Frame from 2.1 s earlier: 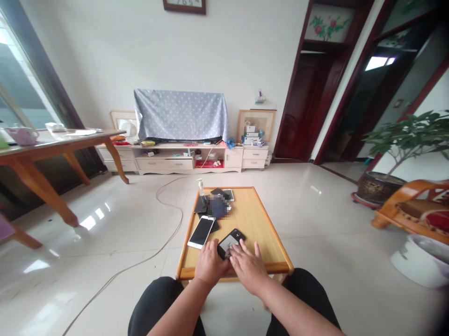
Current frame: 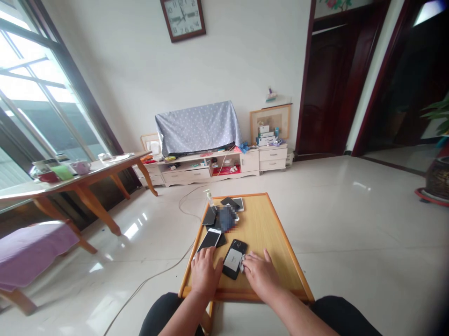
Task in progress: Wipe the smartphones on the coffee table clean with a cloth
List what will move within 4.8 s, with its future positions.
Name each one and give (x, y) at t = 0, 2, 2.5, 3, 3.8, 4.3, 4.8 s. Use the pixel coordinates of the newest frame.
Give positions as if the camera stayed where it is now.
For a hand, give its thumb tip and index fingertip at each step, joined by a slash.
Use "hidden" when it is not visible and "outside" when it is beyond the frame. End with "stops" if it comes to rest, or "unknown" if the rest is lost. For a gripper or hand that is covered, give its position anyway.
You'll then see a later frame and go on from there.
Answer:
black smartphone: (234, 259) hidden (254, 211) (257, 210) (261, 210) stops
small white wiping cloth: (243, 262) (263, 241) (274, 228) (278, 223) (277, 222) (260, 233) (248, 245)
right hand: (248, 267)/(242, 269) (265, 235)/(261, 237) (275, 224)/(271, 227) (279, 219)/(276, 222) (279, 218)/(277, 224) (262, 228)/(260, 233) (249, 241)/(249, 244)

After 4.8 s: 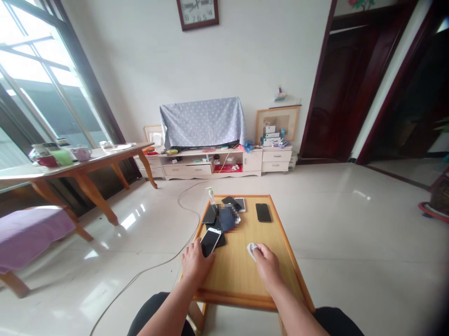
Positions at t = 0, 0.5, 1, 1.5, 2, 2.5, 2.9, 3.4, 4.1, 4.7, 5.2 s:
white smartphone with rose-gold back: (208, 244) (227, 258) (236, 268) (233, 267) (232, 267) (234, 262) (241, 255) (239, 260) (239, 257) (232, 262) (237, 260)
small white wiping cloth: (252, 250) (251, 258) (243, 269) (241, 272) (236, 270) (233, 259) (215, 261) (219, 273) (213, 271) (231, 248) (217, 277)
left hand: (212, 252)/(201, 240) (221, 276)/(216, 255) (225, 302)/(223, 267) (213, 297)/(210, 270) (212, 297)/(209, 272) (215, 286)/(211, 264) (215, 278)/(209, 253) (216, 280)/(209, 252) (213, 279)/(211, 256) stops
right hand: (254, 247)/(252, 250) (253, 255)/(251, 255) (248, 272)/(243, 268) (243, 278)/(238, 271) (227, 281)/(231, 268) (230, 261)/(235, 250) (212, 264)/(213, 256) (221, 280)/(218, 270) (214, 275)/(215, 264) (228, 257)/(229, 247) (219, 286)/(218, 273)

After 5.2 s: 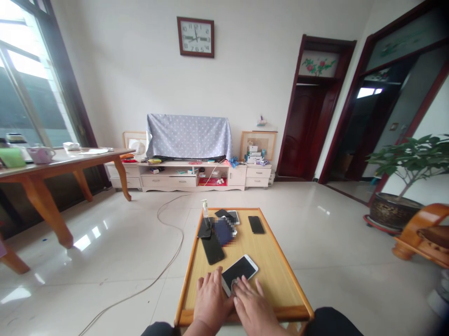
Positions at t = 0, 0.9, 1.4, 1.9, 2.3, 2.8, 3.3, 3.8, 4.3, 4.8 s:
small white wiping cloth: (234, 287) (242, 278) (236, 279) (241, 276) (233, 273) (244, 256) (248, 262) (237, 260) (243, 262) (245, 271)
left hand: (230, 291)/(223, 270) (236, 293)/(228, 272) (233, 291)/(227, 271) (233, 292)/(226, 270) (231, 291)/(224, 268) (231, 292)/(224, 266) (230, 295)/(223, 269) (230, 295)/(223, 270) (230, 298)/(223, 272) (232, 300)/(228, 279)
right hand: (239, 294)/(233, 283) (241, 284)/(236, 275) (241, 286)/(234, 277) (243, 279)/(236, 277) (235, 278)/(228, 274) (244, 260)/(241, 254) (246, 271)/(244, 262) (235, 268)/(235, 259) (241, 272)/(239, 263) (244, 282)/(241, 270)

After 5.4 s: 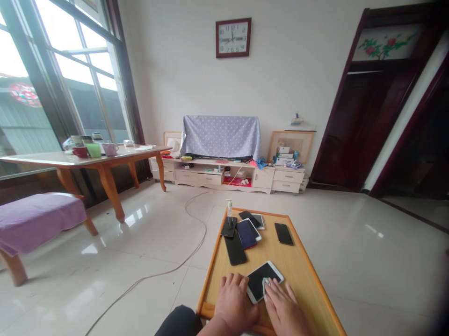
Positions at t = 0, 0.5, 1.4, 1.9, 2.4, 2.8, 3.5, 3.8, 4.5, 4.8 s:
white smartphone with rose-gold back: (262, 281) (264, 279) (271, 277) (262, 284) (266, 284) (265, 286) (265, 289) (260, 288) (260, 287) (267, 287)
small white wiping cloth: (266, 285) (281, 276) (288, 281) (278, 275) (279, 277) (267, 295) (271, 282) (273, 276) (272, 276) (263, 300)
left hand: (258, 306)/(253, 284) (260, 304)/(254, 286) (253, 286)/(256, 281) (249, 283)/(248, 276) (257, 304)/(254, 283) (253, 306)/(252, 286) (251, 306)/(249, 284) (252, 308)/(247, 280) (254, 307)/(247, 278) (258, 302)/(250, 279)
right hand: (268, 297)/(263, 283) (283, 276)/(280, 277) (289, 274)/(286, 270) (282, 272)/(278, 266) (286, 277)/(281, 281) (272, 303)/(264, 290) (263, 296)/(260, 282) (268, 283)/(265, 273) (273, 279)/(272, 267) (269, 308)/(263, 290)

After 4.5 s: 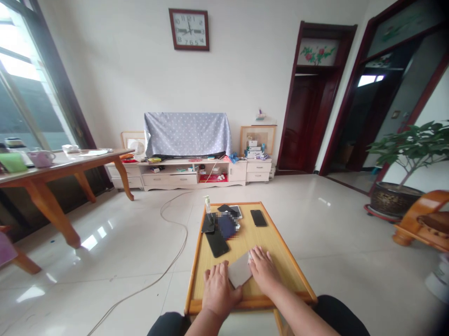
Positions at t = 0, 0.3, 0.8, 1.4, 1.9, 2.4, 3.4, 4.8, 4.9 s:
white smartphone with rose-gold back: (241, 270) (246, 267) (246, 266) (242, 267) (239, 269) (246, 266) stops
small white wiping cloth: (250, 258) (244, 280) hidden hidden hidden (244, 268) hidden (259, 269) (255, 271)
left hand: (237, 288)/(229, 265) (240, 283)/(232, 266) (240, 284)/(232, 266) (237, 282)/(229, 259) (236, 284)/(227, 259) (239, 283)/(229, 260) (236, 285)/(234, 266) (250, 288)/(240, 267) (251, 290)/(239, 267)
right hand: (251, 260)/(250, 249) (249, 284)/(244, 271) (249, 277)/(245, 266) (240, 263)/(235, 259) (241, 262)/(238, 255) (246, 277)/(240, 266) (249, 281)/(241, 265) (260, 266)/(261, 272) (256, 268)/(258, 272)

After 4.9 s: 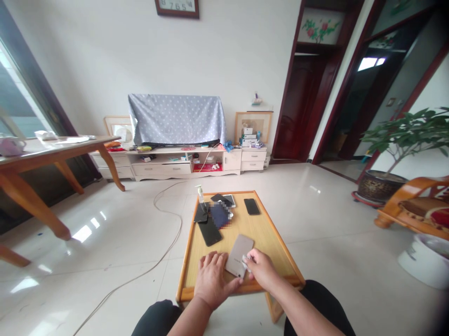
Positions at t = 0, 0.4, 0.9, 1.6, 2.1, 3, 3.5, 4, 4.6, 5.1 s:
small white wiping cloth: (246, 260) (234, 265) (234, 258) (227, 262) (222, 261) (250, 243) (246, 248) (225, 257) (253, 251) (259, 269)
left hand: (241, 280)/(230, 257) (230, 271)/(226, 257) (228, 268)/(223, 251) (224, 269)/(217, 246) (224, 268)/(217, 245) (229, 270)/(224, 252) (230, 271)/(225, 254) (227, 269)/(221, 249) (232, 270)/(227, 255) (242, 271)/(233, 260)
right hand: (247, 257)/(248, 261) (242, 270)/(233, 262) (239, 259)/(235, 259) (227, 270)/(219, 263) (227, 264)/(220, 256) (250, 251)/(250, 240) (244, 261)/(241, 250) (230, 257)/(225, 249) (251, 263)/(252, 249) (264, 266)/(262, 268)

